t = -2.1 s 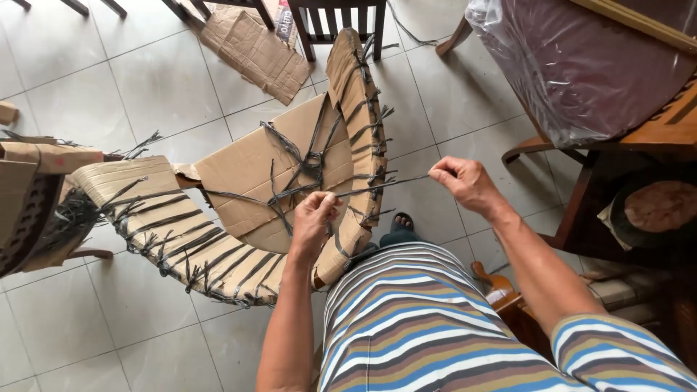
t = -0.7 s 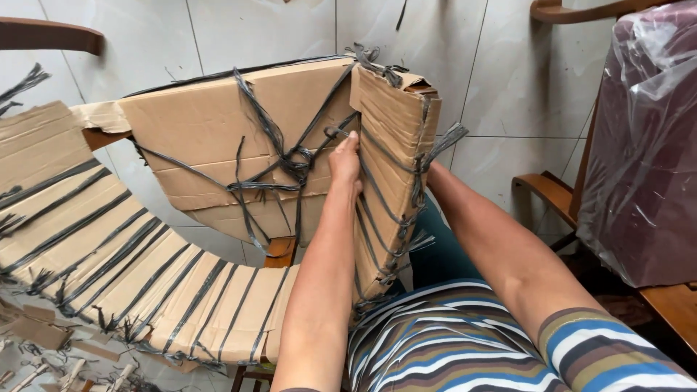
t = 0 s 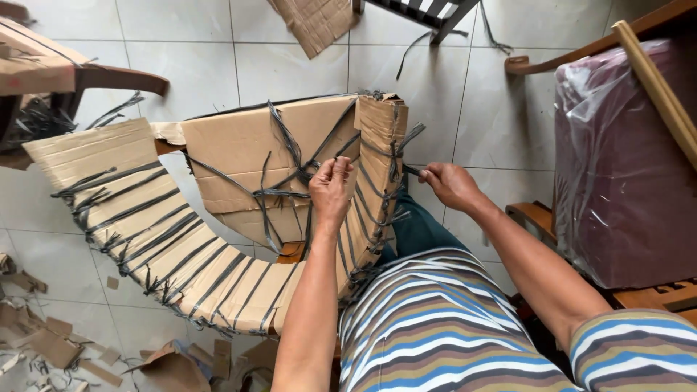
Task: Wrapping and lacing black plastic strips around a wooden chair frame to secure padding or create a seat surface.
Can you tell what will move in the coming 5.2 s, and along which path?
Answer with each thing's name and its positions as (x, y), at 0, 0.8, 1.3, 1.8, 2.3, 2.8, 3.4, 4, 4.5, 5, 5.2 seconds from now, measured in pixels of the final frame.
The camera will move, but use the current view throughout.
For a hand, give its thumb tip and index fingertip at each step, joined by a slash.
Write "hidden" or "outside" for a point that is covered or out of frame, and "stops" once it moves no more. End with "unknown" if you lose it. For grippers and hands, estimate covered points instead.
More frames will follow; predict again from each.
black plastic strip: (392, 164) (382, 188) (384, 182) (382, 176) (378, 176) (385, 180) (376, 175) (368, 177) (367, 185) (376, 172) (374, 173)
left hand: (342, 156)/(350, 160) (384, 188)/(394, 187) (385, 181)/(396, 186) (380, 171)/(390, 175) (371, 170)/(381, 177) (365, 166)/(376, 173) (368, 163)/(374, 181) (364, 156)/(376, 172) (352, 156)/(352, 151) (380, 182)/(379, 175) (370, 177)/(379, 193)
right hand: (423, 172)/(422, 179) (383, 187)/(386, 192) (390, 179)/(381, 169) (383, 175)/(383, 175) (388, 174)/(376, 173) (408, 163)/(412, 163) (384, 174)/(381, 173) (374, 177)/(378, 180) (386, 183)/(384, 187) (376, 174)/(375, 172) (377, 171)/(379, 171)

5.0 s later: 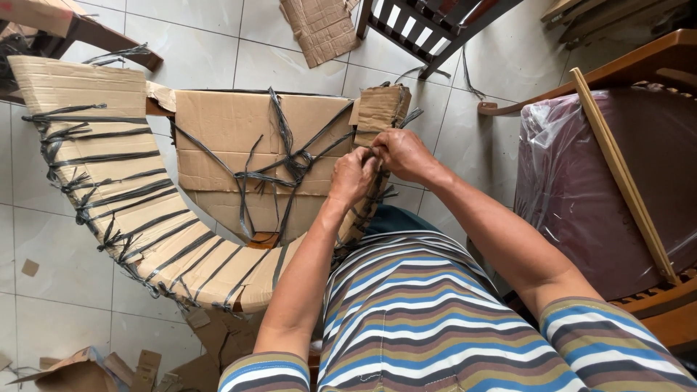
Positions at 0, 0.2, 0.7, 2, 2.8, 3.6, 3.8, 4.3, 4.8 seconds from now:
black plastic strip: (372, 151) (373, 149) (375, 146) (385, 159) (388, 162) (383, 148) (378, 146) (376, 145) (380, 153)
left hand: (375, 160)/(374, 156) (370, 150)/(374, 168) (375, 150)/(377, 143) (358, 141)/(369, 149) (364, 139)/(371, 143) (386, 156)/(387, 151) (388, 150)/(386, 146) (369, 140)/(371, 135) (379, 156)/(369, 135)
right hand: (374, 152)/(372, 151) (375, 148)/(376, 150) (382, 151)/(385, 152) (408, 165)/(412, 174) (416, 167)/(415, 178) (390, 150)/(372, 135) (386, 145)/(378, 143) stops

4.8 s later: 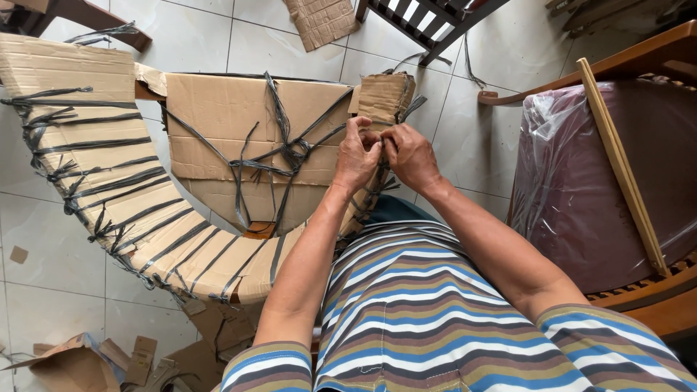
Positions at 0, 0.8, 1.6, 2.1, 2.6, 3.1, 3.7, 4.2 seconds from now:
black plastic strip: (381, 142) (381, 142) (384, 146) (387, 148) (391, 148) (388, 145) (393, 128) (393, 128)
left hand: (382, 145)/(371, 124) (379, 142)/(381, 140) (376, 148)/(377, 148) (374, 151)/(376, 147) (382, 146)/(380, 147) (365, 168)/(356, 156) (204, 264)/(171, 262) (228, 255)/(227, 249)
right hand: (387, 138)/(383, 136) (388, 139)/(385, 140) (395, 145)/(399, 151) (403, 147)/(404, 155) (402, 147)/(404, 154) (426, 147)/(425, 146) (434, 238)/(435, 235) (375, 219)/(367, 211)

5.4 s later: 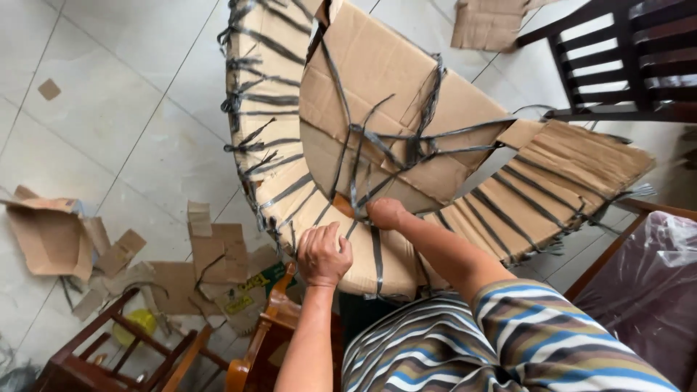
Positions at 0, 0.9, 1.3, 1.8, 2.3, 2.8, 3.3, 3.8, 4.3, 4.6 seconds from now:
black plastic strip: (360, 139) (369, 235) (406, 281) (415, 286) (419, 296) (389, 307) (382, 310) (416, 283) (383, 224) (386, 252)
left hand: (339, 238)/(338, 223) (349, 240)/(350, 240) (359, 253)/(354, 250) (335, 220)/(324, 229) (321, 213)/(300, 221) (369, 311)/(359, 303) (363, 272)/(350, 274) (373, 241)/(372, 237) (385, 222)/(381, 223) (389, 222)/(386, 225)
right hand: (373, 216)/(374, 212) (382, 261)/(392, 263) (456, 338)/(456, 337) (490, 371)/(479, 372) (524, 389)/(505, 389) (426, 357)/(456, 345) (398, 356)/(389, 352) (413, 298)/(412, 295) (403, 251)/(409, 247) (394, 253)/(408, 246)

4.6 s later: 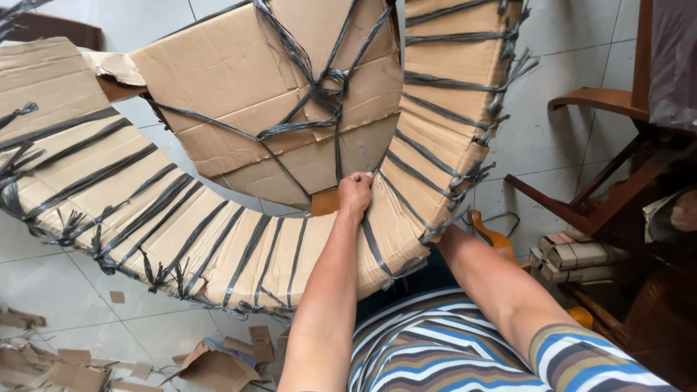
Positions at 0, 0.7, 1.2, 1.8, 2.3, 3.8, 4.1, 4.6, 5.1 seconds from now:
black plastic strip: (397, 196) (433, 232) (426, 256) (426, 257) (446, 258) (412, 242) (410, 233) (404, 232) (412, 251)
left hand: (369, 173)/(372, 176) (351, 210)/(355, 212) (421, 244)/(422, 236) (415, 262)/(413, 254) (415, 264)/(413, 260) (416, 240)/(411, 248) (412, 235)/(408, 240) (404, 215)/(400, 219) (409, 272)/(408, 252)
right hand: (399, 195)/(411, 172) (444, 237)/(437, 239) (440, 276)/(433, 275) (442, 266)/(438, 269) (476, 268)/(465, 270) (423, 274)/(432, 256) (415, 257)/(424, 244) (409, 261)/(409, 258) (415, 251)/(411, 244)

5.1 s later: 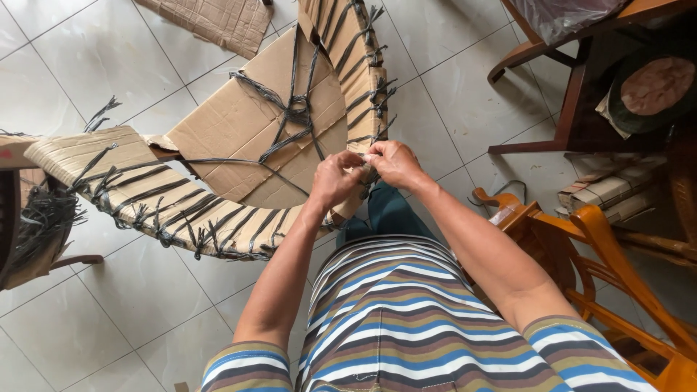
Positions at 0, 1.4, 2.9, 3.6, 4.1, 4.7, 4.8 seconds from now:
left hand: (365, 171)/(361, 162) (354, 151)/(359, 160) (372, 164)/(371, 159) (366, 156)/(368, 164) (366, 154)/(366, 164) (366, 160)/(365, 165) (368, 159)/(367, 163)
right hand: (366, 159)/(365, 160) (373, 151)/(376, 161) (358, 131)/(360, 141) (368, 178)/(374, 177) (365, 189)/(367, 188) (374, 155)/(355, 146) (370, 155)/(355, 151)

